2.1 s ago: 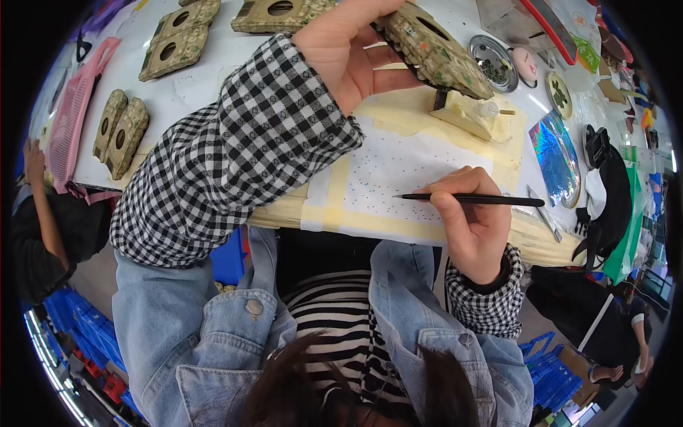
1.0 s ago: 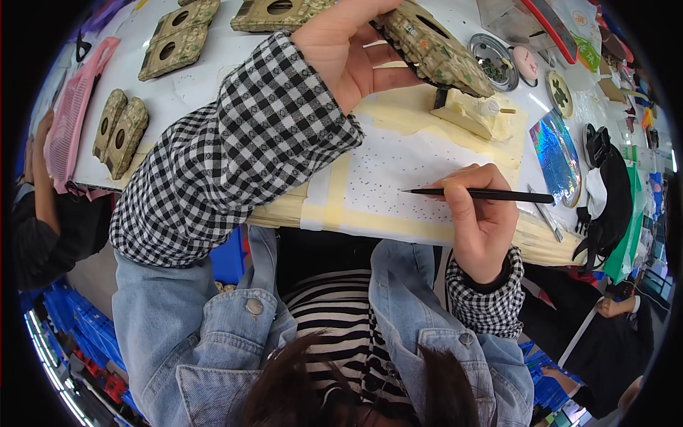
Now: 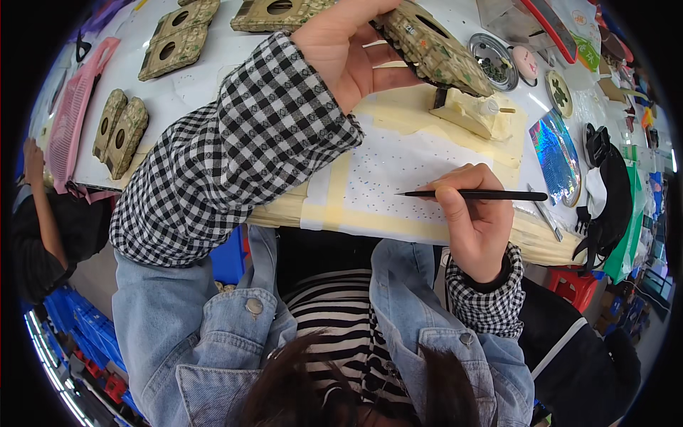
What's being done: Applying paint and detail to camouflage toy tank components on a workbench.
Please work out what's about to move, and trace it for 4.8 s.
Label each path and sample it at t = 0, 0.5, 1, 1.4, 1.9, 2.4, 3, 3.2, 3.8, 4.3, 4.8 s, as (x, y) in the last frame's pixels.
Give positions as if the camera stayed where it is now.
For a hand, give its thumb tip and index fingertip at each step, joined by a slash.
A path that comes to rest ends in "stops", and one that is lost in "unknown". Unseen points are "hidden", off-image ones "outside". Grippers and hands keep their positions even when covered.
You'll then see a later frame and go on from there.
camouflage toy tank hull: (432, 45) (432, 46) (429, 54) (433, 63) stops
black tweezers: (475, 194) (483, 190) (562, 191) (583, 155) (576, 154) (573, 153) (573, 154) (572, 155) stops
right hand: (438, 189)/(442, 188) (455, 182)/(454, 183) (559, 181)/(548, 176) (556, 132)/(552, 119) (541, 123)/(537, 116) (533, 123)/(534, 116) (535, 123)/(537, 116) unknown

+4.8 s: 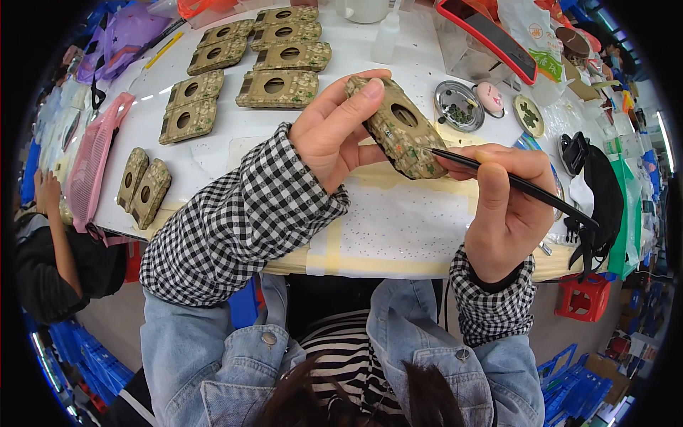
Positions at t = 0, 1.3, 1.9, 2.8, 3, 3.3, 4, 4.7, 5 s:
camouflage toy tank hull: (398, 127) (397, 127) (397, 127) (399, 112) (398, 111) (397, 111) (397, 111) (395, 121) (395, 122)
black tweezers: (514, 181) (512, 177) (513, 178) (501, 226) (498, 229) (493, 229) (493, 229) (520, 191) (517, 192)
left hand: (374, 80)/(391, 82) (375, 81)/(390, 80) (373, 81)/(391, 82) (388, 105)/(356, 62) (387, 109)/(354, 61) (387, 110)/(353, 60) (387, 110)/(354, 59) (367, 81)/(372, 66) (370, 83)/(376, 68)
right hand: (473, 168)/(478, 159) (494, 163)/(484, 156) (498, 164)/(485, 156) (442, 197)/(478, 176) (441, 194)/(478, 177) (450, 194)/(475, 176) (448, 194)/(475, 176) (469, 176)/(480, 164) (466, 176)/(478, 165)

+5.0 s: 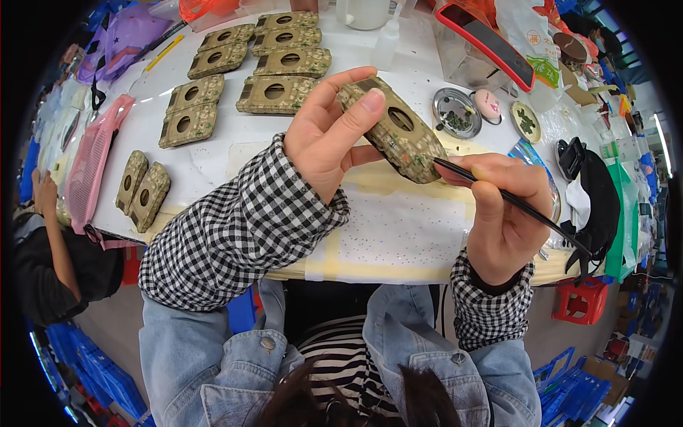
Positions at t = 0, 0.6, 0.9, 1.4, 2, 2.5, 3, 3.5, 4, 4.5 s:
black tweezers: (513, 199) (510, 200) (510, 198) (509, 198) (510, 198) (484, 232) (482, 232) (482, 233) (482, 234) (487, 232)
right hand: (463, 183)/(476, 172) (455, 185)/(472, 172) (455, 183)/(472, 172) (456, 182)/(470, 169) (457, 183)/(472, 170) (429, 202)/(460, 181) (427, 204)/(458, 179) (431, 207)/(459, 180) (433, 210)/(459, 180) (436, 215)/(463, 183)

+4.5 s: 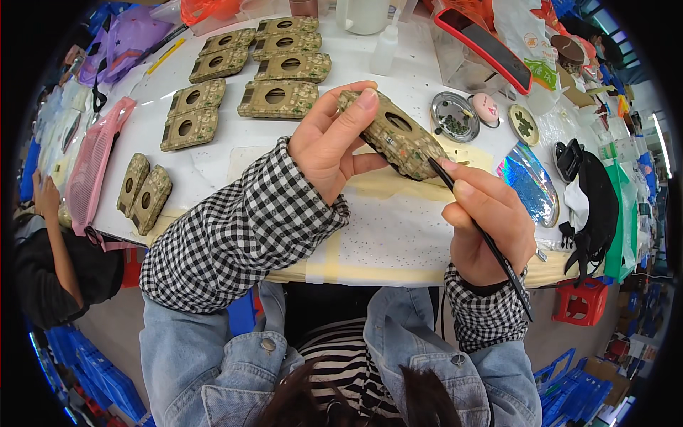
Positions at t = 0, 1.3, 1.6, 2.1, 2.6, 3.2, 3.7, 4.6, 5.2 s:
camouflage toy tank hull: (395, 133) hidden (395, 134) (396, 133) (397, 136) (394, 138) (403, 150) stops
black tweezers: (485, 234) hidden (483, 234) (517, 230) (527, 204) (488, 192) (516, 204) (503, 191) (513, 194)
thin glue applicator needle with wooden handle: (462, 163) (462, 163) (462, 163) (462, 163) (462, 163) (456, 158) (461, 171) (444, 165) (456, 165)

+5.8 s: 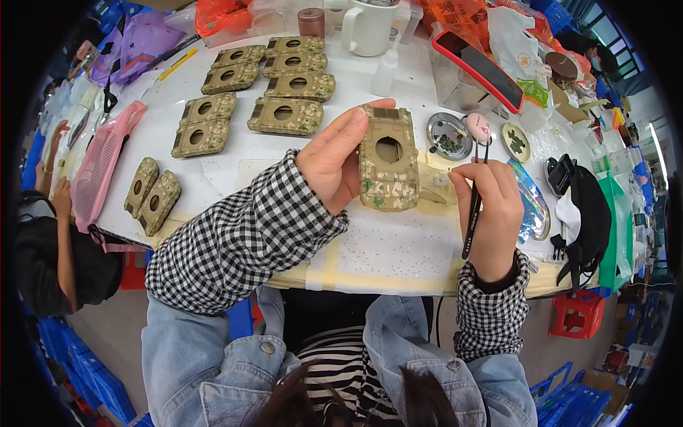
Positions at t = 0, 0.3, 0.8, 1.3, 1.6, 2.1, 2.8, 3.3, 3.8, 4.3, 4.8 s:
camouflage toy tank hull: (388, 158) (390, 164) (394, 170) (395, 170) (395, 170) (395, 170) (382, 155) (381, 156) (380, 157) (382, 157) hidden
black tweezers: (476, 199) (526, 227) (477, 217) (475, 215) (474, 215) (473, 215) (478, 203) (491, 258) (477, 241) stops
thin glue applicator needle with wooden handle: (449, 174) (496, 192) (424, 196) (421, 195) (420, 196) (419, 196) (452, 176) stops
left hand: (356, 107)/(391, 107) (362, 112)/(397, 112) (366, 118)/(405, 121) unknown
right hand: (460, 176)/(469, 170) (491, 189)/(502, 185) (440, 197)/(447, 188) (435, 196)/(445, 190) (431, 197)/(442, 189) (433, 196)/(444, 189) (458, 182)/(468, 168) (468, 257)/(467, 241) (458, 242)/(457, 242) stops

